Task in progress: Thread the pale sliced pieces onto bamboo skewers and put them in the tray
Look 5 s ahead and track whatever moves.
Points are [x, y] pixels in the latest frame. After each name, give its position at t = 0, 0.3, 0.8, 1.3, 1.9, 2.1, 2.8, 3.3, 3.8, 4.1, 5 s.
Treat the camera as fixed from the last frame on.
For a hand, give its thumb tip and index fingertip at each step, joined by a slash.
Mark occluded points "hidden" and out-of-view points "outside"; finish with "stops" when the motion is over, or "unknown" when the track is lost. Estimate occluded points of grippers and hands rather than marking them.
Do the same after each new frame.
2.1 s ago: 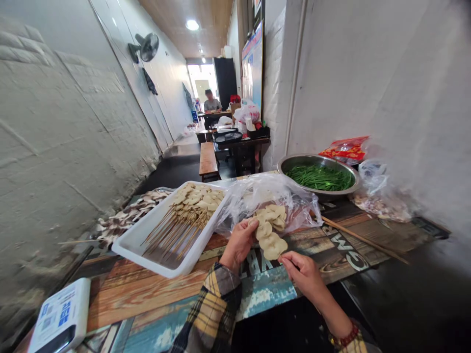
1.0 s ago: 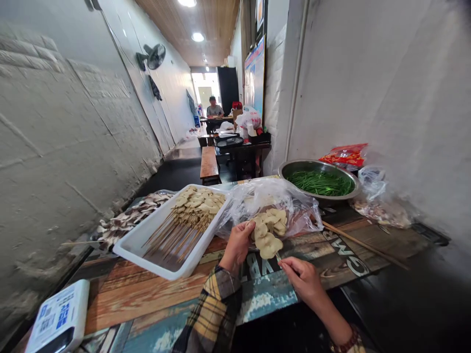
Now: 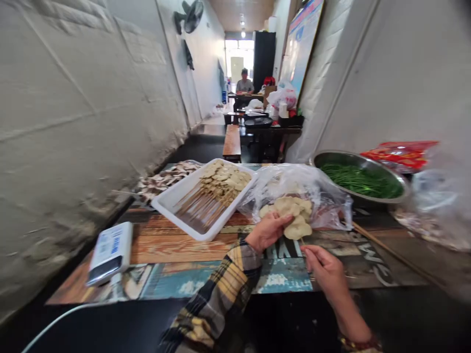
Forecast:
left hand: [295, 217]/[298, 213] [291, 211]/[293, 208] [295, 215]/[299, 215] [296, 219]/[302, 219] [293, 216]/[298, 216] [289, 209]/[291, 208] [282, 203]/[281, 200] [279, 202]/[279, 201] [275, 201]/[275, 198] [275, 200]/[274, 197] [275, 200]/[276, 203]

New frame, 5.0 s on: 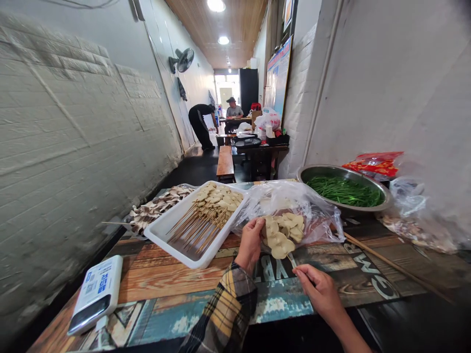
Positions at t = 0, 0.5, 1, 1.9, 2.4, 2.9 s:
bamboo skewer loaded with pale slices: [280, 245] [280, 245] [280, 245] [280, 246] [282, 243] [288, 239]

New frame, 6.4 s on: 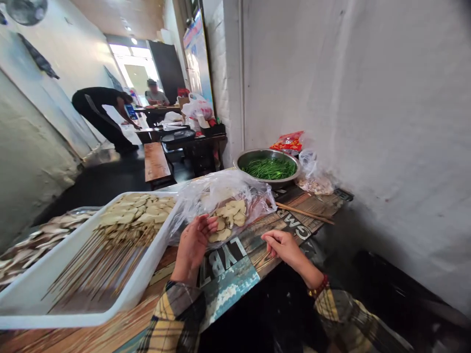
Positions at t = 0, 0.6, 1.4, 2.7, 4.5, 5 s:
bundle of bare bamboo skewers: [304, 213] [291, 218] [271, 225] [263, 234] [283, 220] [275, 220]
left hand: [201, 217]/[209, 216] [193, 218]/[201, 218] [208, 221]/[214, 220] [224, 230]/[223, 237] [198, 223]/[201, 232] [202, 222]/[206, 231]

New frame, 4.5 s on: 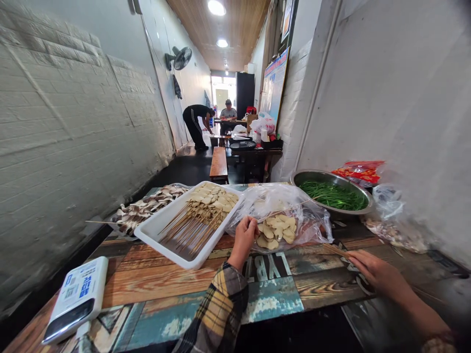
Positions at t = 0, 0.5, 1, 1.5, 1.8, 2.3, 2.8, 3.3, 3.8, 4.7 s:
bundle of bare bamboo skewers: [339, 252] [330, 247] stops
single bamboo skewer: hidden [282, 212] [315, 229] [320, 296] [314, 297] [312, 296] [317, 302] [300, 298] [302, 302] [300, 292]
pale oval slice: hidden hidden hidden hidden hidden [270, 229] [263, 219] [269, 223] [274, 227] [276, 228]
left hand: [256, 219]/[256, 228] [260, 219]/[260, 229] [275, 232]/[273, 238] [259, 224]/[262, 224] [270, 236]/[273, 231] [267, 228]/[269, 232] [260, 219]/[260, 219] [269, 224]/[264, 224] [273, 227]/[269, 225] [276, 228]/[271, 226]
right hand: [353, 260]/[344, 256] [342, 247]/[335, 241] [329, 223]/[319, 218] [300, 253]/[294, 251] [297, 259]/[290, 259] [297, 259]/[290, 259] [298, 258]/[292, 258] [282, 255]/[275, 252] [284, 256]/[276, 249] [284, 255]/[276, 247]

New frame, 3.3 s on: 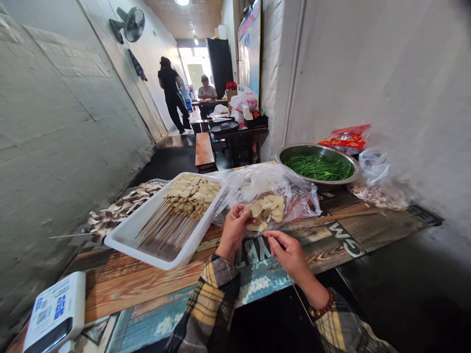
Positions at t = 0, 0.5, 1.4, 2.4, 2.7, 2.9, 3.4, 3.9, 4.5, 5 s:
single bamboo skewer: [289, 277] [291, 281] [289, 271] [288, 269] [288, 268] [289, 269] [288, 273] [287, 272] stops
pale oval slice: [253, 209] [259, 213] [261, 213] [261, 211] [263, 214] [263, 216] [262, 216] [261, 218] [263, 218] [264, 216]
left hand: [253, 210]/[249, 210] [257, 213]/[254, 211] [260, 214]/[256, 212] [261, 215]/[259, 214] [264, 218]/[261, 216] stops

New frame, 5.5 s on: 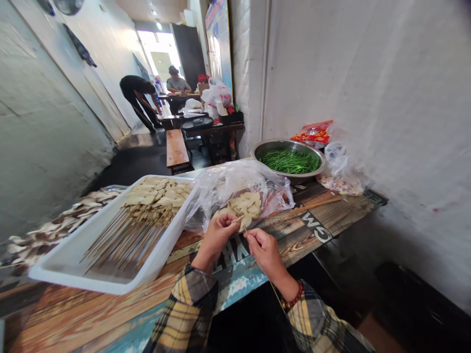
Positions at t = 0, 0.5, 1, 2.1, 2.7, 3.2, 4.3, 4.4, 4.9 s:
single bamboo skewer: [263, 266] [261, 266] [261, 264] [274, 263] stops
pale oval slice: [242, 221] [237, 218] [235, 217] [258, 225] [253, 228] stops
left hand: [243, 223]/[237, 225] [238, 218]/[239, 223] [235, 216]/[237, 221] [215, 212]/[219, 211] [225, 214]/[228, 215] [226, 215]/[230, 217] [220, 210]/[224, 209] [222, 212]/[225, 210] [223, 217]/[226, 217]
right hand: [248, 235]/[244, 239] [245, 238]/[241, 242] [246, 240]/[242, 244] [260, 236]/[259, 243] [256, 238]/[254, 245] stops

